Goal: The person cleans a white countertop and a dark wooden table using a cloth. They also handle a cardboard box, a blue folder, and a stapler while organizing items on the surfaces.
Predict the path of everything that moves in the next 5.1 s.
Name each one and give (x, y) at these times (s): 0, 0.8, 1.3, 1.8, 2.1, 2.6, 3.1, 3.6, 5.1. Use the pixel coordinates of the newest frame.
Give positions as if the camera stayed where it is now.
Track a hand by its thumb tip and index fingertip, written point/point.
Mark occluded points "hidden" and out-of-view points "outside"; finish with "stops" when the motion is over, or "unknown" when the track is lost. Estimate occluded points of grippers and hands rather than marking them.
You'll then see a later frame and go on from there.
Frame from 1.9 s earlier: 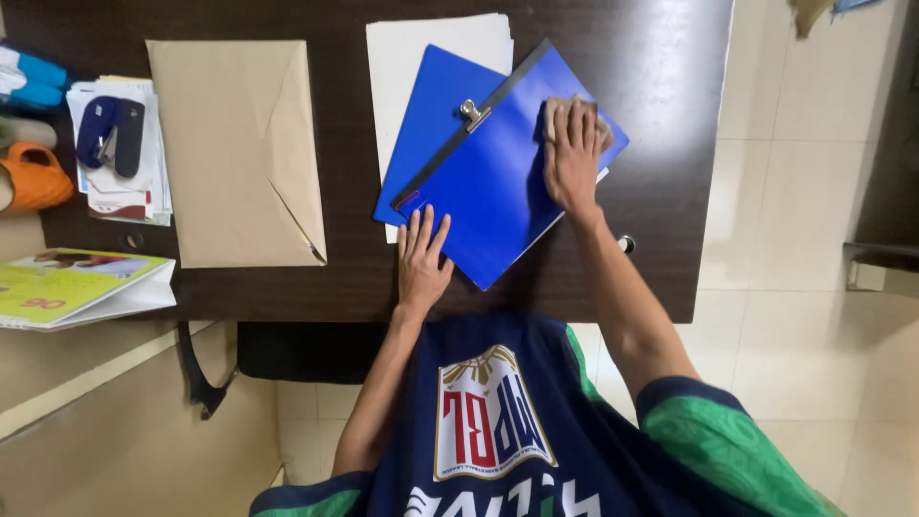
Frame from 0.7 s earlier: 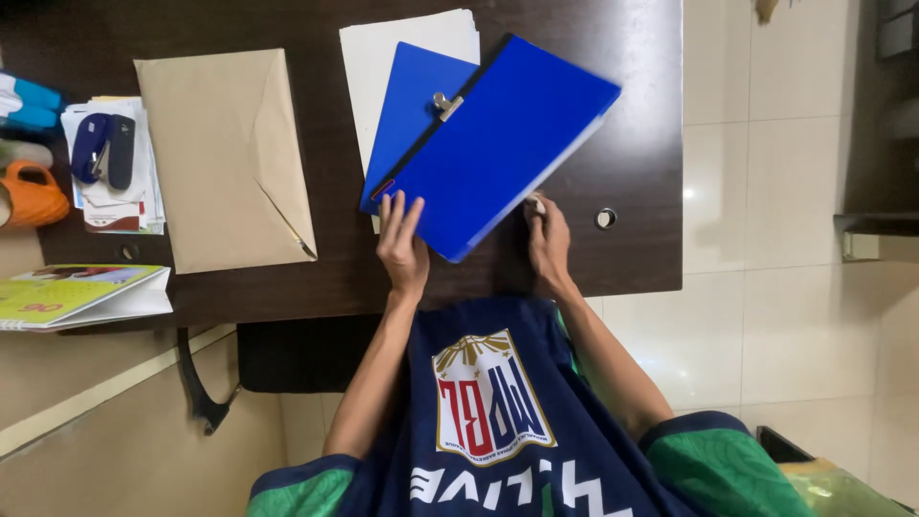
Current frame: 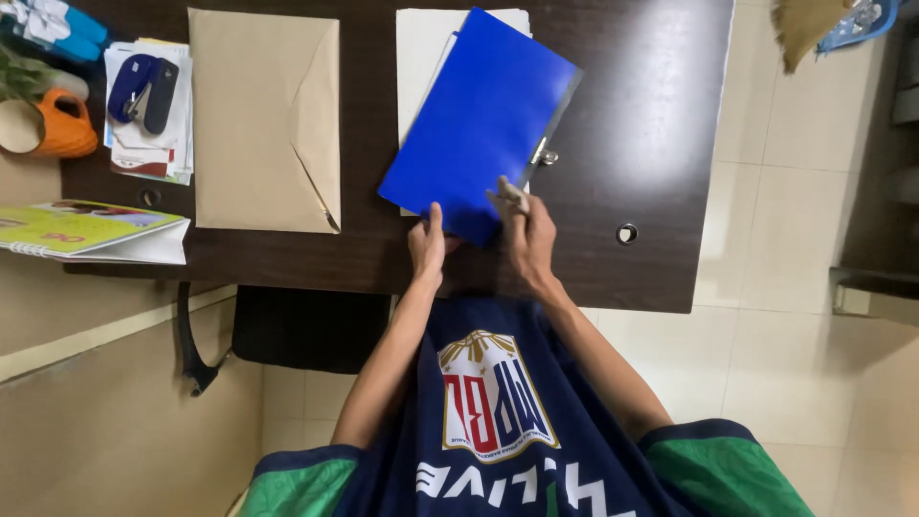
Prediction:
beige cleaning cloth: (510, 197) (343, 165) (334, 159) (295, 174) (315, 52) (288, 182) (349, 133) (369, 72) (405, 213)
large brown envelope: (266, 122) (266, 119) (281, 118) (315, 134) stops
left hand: (435, 205)/(448, 217) (267, 207)/(206, 198) (280, 198)/(206, 179) (293, 218)/(242, 199) (288, 211)/(239, 199) (283, 216)/(247, 200) (303, 213)/(285, 184) (350, 203)/(320, 172) (368, 260)/(341, 185)
right hand: (523, 207)/(520, 192) (338, 167)/(356, 152) (335, 170)/(333, 148) (279, 214)/(250, 187) (289, 82)/(269, 46) (272, 216)/(255, 198) (359, 131)/(365, 114) (338, 96)/(339, 63) (435, 173)/(417, 163)

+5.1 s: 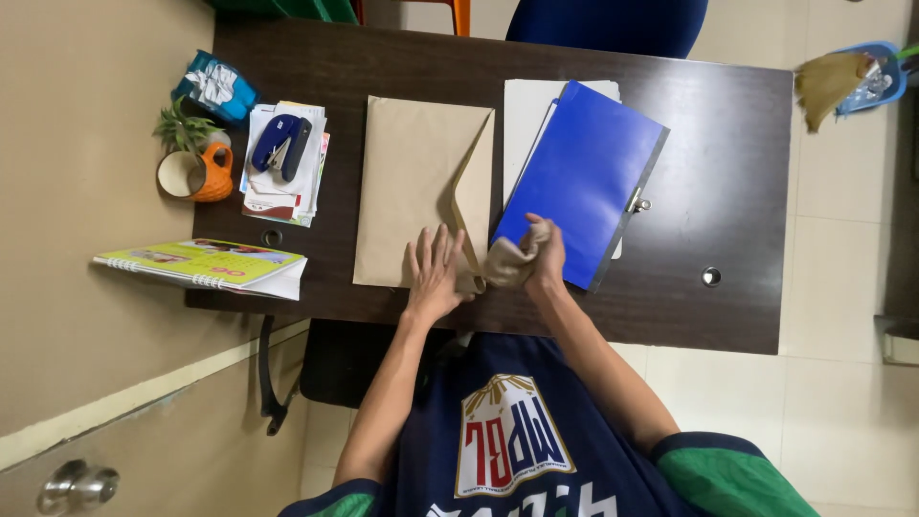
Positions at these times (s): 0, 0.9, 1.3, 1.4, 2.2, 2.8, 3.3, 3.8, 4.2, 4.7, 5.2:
beige cleaning cloth: (513, 257) (482, 282) (475, 261) (477, 255) (441, 252) (461, 183) hidden hidden hidden (484, 204) (436, 232)
large brown envelope: (424, 194) (424, 194) (422, 186) (426, 183) (416, 194) (417, 189) (444, 139) (466, 166) (428, 167) (415, 177) (411, 187)
left hand: (472, 301)/(458, 231) (474, 303)/(465, 242) (454, 266)/(452, 227) (447, 248)/(445, 218) (362, 270)/(377, 256) (366, 260)/(376, 252) (422, 217)/(403, 195) (451, 235)/(441, 212) (437, 252)/(435, 228) (430, 255)/(443, 217) (394, 288)/(377, 284)
right hand: (545, 221)/(526, 212) (477, 246)/(474, 249) (473, 227)/(461, 237) (483, 213)/(463, 227) (419, 289)/(403, 259) (435, 203)/(427, 176) (443, 219)/(441, 193) (468, 201)/(459, 198) (452, 208)/(440, 211) (484, 216)/(479, 205) (432, 242)/(435, 216)

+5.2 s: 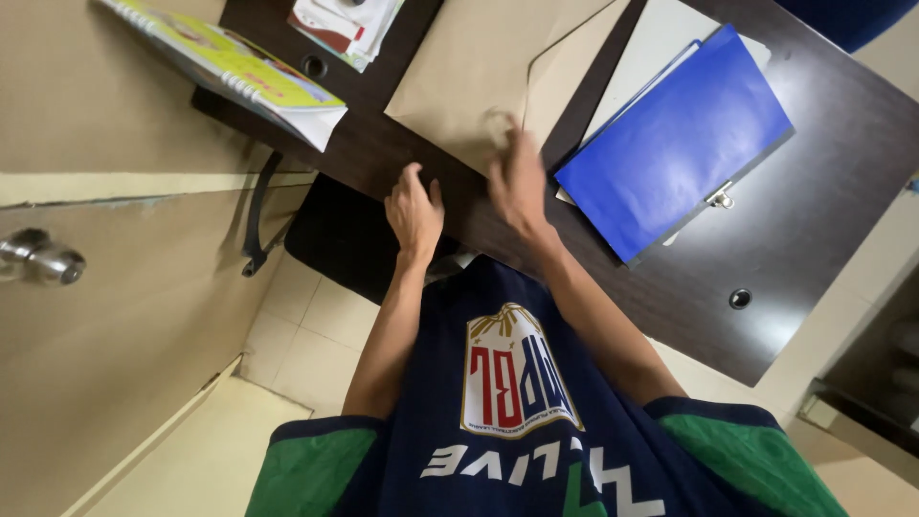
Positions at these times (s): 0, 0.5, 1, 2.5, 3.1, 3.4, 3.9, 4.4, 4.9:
beige cleaning cloth: (505, 136) (498, 182) (564, 227) (736, 278) (736, 278) hidden hidden hidden hidden
small thin dark stick: (420, 163) (428, 171) (541, 241) (824, 423) (908, 502) outside outside outside outside
left hand: (434, 179)/(418, 168) (432, 195)/(428, 185) (535, 230)/(538, 226) (873, 429)/(882, 428) outside outside outside outside outside
right hand: (504, 147)/(518, 117) (482, 209)/(479, 188) (540, 259)/(544, 243) (792, 424)/(778, 412) (894, 513)/(887, 503) outside outside outside outside

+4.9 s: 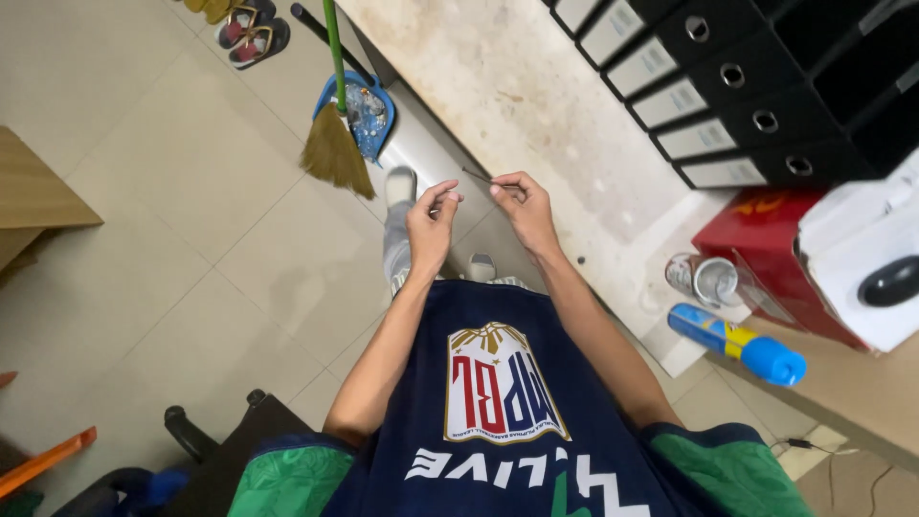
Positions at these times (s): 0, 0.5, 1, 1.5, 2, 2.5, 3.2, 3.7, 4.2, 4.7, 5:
small thin dark stick: (478, 177) (394, 12) outside outside outside outside hidden hidden hidden hidden hidden
left hand: (454, 195)/(454, 183) (379, 10)/outside outside outside outside outside (516, 231)/(528, 233) (530, 430)/(533, 437) outside outside outside
right hand: (493, 189)/(493, 182) (403, 22)/(400, 24) outside outside (418, 0)/outside (434, 48)/(443, 35) (510, 259)/(519, 244) (494, 423)/(504, 425) (454, 510)/outside outside outside

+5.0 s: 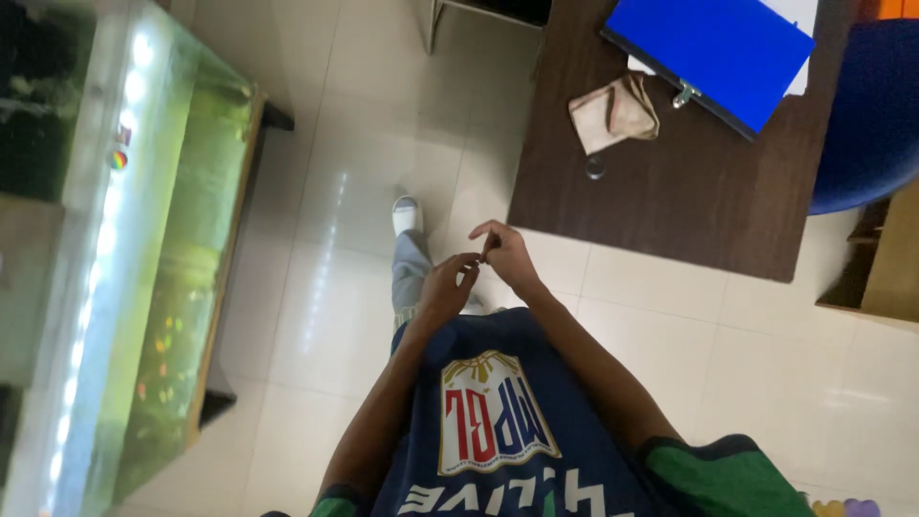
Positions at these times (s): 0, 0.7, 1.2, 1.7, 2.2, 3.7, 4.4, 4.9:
dark blue folder with metal clip: (711, 55) (711, 55) (711, 55) (711, 55) (687, 62) (665, 55) (685, 17) outside
left hand: (475, 271)/(478, 258) (445, 37)/(452, 26) outside outside outside outside outside outside
right hand: (490, 256)/(472, 239) (477, 97)/(472, 69) (604, 57)/(617, 81) (628, 66)/(623, 94) (652, 34)/(645, 58) (657, 51)/(651, 70) (659, 26)/(652, 45) outside

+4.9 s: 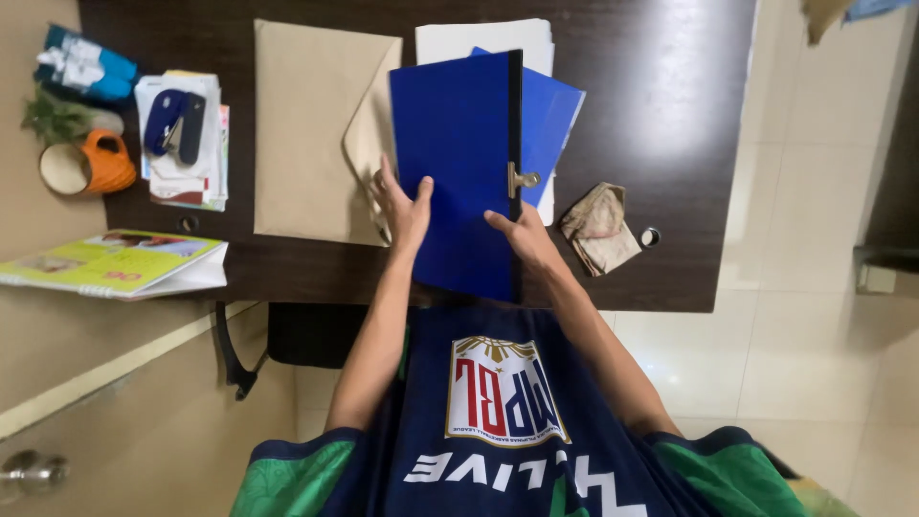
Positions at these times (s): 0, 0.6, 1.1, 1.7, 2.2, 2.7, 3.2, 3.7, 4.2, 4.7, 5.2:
dark blue folder with metal clip: (459, 175) (334, 176) (329, 177) (336, 132) (333, 136) (329, 144) stops
lighter blue folder with barcode: (547, 122) (547, 122) (547, 122) (547, 122) (547, 122) (547, 122) (547, 122) (525, 140) (502, 144) (500, 150) (485, 135)
left hand: (427, 180)/(382, 154) (321, 209)/(339, 194) (271, 213)/(294, 197) (255, 225)/(247, 217) (290, 209)/(255, 199) (291, 222)/(261, 214) (289, 222)/(257, 216) (396, 215)/(363, 187) (488, 211)/(455, 171) (483, 198)/(449, 164) (456, 196)/(419, 165)
right hand: (487, 217)/(485, 204) (347, 240)/(336, 206) (381, 206)/(389, 185) (378, 177)/(397, 150) (380, 187)/(395, 156) (382, 192)/(399, 155) (377, 192)/(400, 156) (451, 200)/(480, 167) (516, 207)/(561, 191) (533, 196)/(551, 191) (519, 181)/(538, 158)

